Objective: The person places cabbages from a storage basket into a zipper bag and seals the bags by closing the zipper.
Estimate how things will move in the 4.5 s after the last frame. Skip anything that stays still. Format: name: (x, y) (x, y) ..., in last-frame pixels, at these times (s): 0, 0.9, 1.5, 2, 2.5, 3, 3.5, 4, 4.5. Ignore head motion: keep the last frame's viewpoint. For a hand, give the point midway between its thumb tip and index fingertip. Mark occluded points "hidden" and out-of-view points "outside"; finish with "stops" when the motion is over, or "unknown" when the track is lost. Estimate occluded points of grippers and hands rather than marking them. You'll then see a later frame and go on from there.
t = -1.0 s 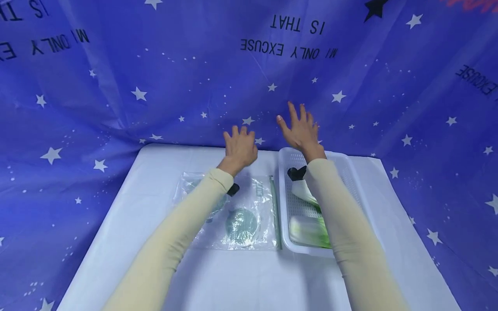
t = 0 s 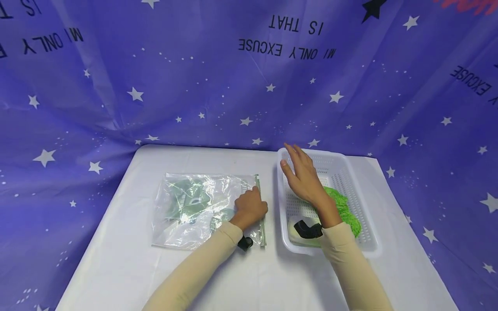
clear zipper bag with green seal: (209, 211) (197, 210) stops
napa cabbage: (325, 232) (325, 232) (325, 232) (325, 232) (318, 229) (316, 214) (274, 211) (259, 210) (253, 208)
left hand: (259, 200) (228, 199) (225, 198) (228, 197) (228, 195) (228, 196) (232, 197) stops
right hand: (282, 153) (244, 241) (243, 229) (271, 208) (318, 232) (322, 217) (284, 212) (271, 216) (263, 216)

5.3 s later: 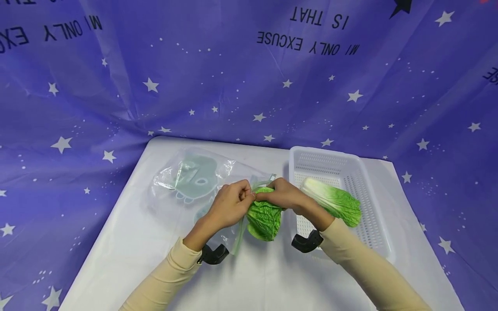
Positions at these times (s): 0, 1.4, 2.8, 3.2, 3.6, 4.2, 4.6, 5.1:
clear zipper bag with green seal: (210, 194) (209, 200) (247, 172) (231, 167) (235, 188) (235, 193) stops
napa cabbage: (257, 213) (247, 222) (249, 185) (220, 175) (217, 198) (215, 201) (215, 207) (215, 207)
left hand: (249, 199) (245, 192) (202, 128) (211, 124) (243, 152) (259, 161) stops
right hand: (261, 200) (267, 204) (296, 150) (288, 164) (316, 185) (332, 200) (332, 196) (351, 195)

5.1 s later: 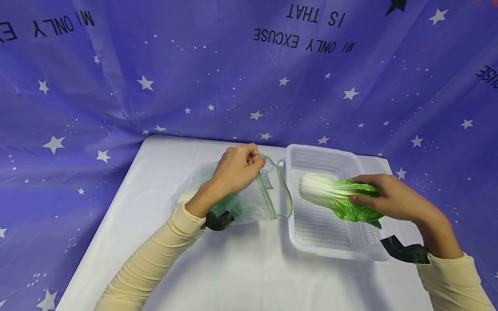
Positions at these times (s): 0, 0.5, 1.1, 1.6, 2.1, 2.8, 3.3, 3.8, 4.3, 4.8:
clear zipper bag with green seal: (233, 194) (234, 195) (233, 199) (233, 201) (236, 204) (239, 195) (260, 182) (267, 185) (261, 181) (257, 177)
napa cabbage: (212, 204) (212, 204) (212, 204) (212, 204) (212, 204) (217, 207) (267, 201) (270, 201) (264, 196) (259, 195)
napa cabbage: (340, 197) (330, 201) (275, 203) (279, 202) (268, 207) (252, 188) (252, 179) (256, 195) (248, 189) (241, 185)
left hand: (258, 163) (260, 165) (262, 170) (263, 173) (264, 173) (247, 155) (210, 130) unknown
right hand: (348, 192) (335, 195) (276, 195) (290, 196) (269, 195) (289, 203) (309, 150) (290, 139) (288, 129) (310, 163)

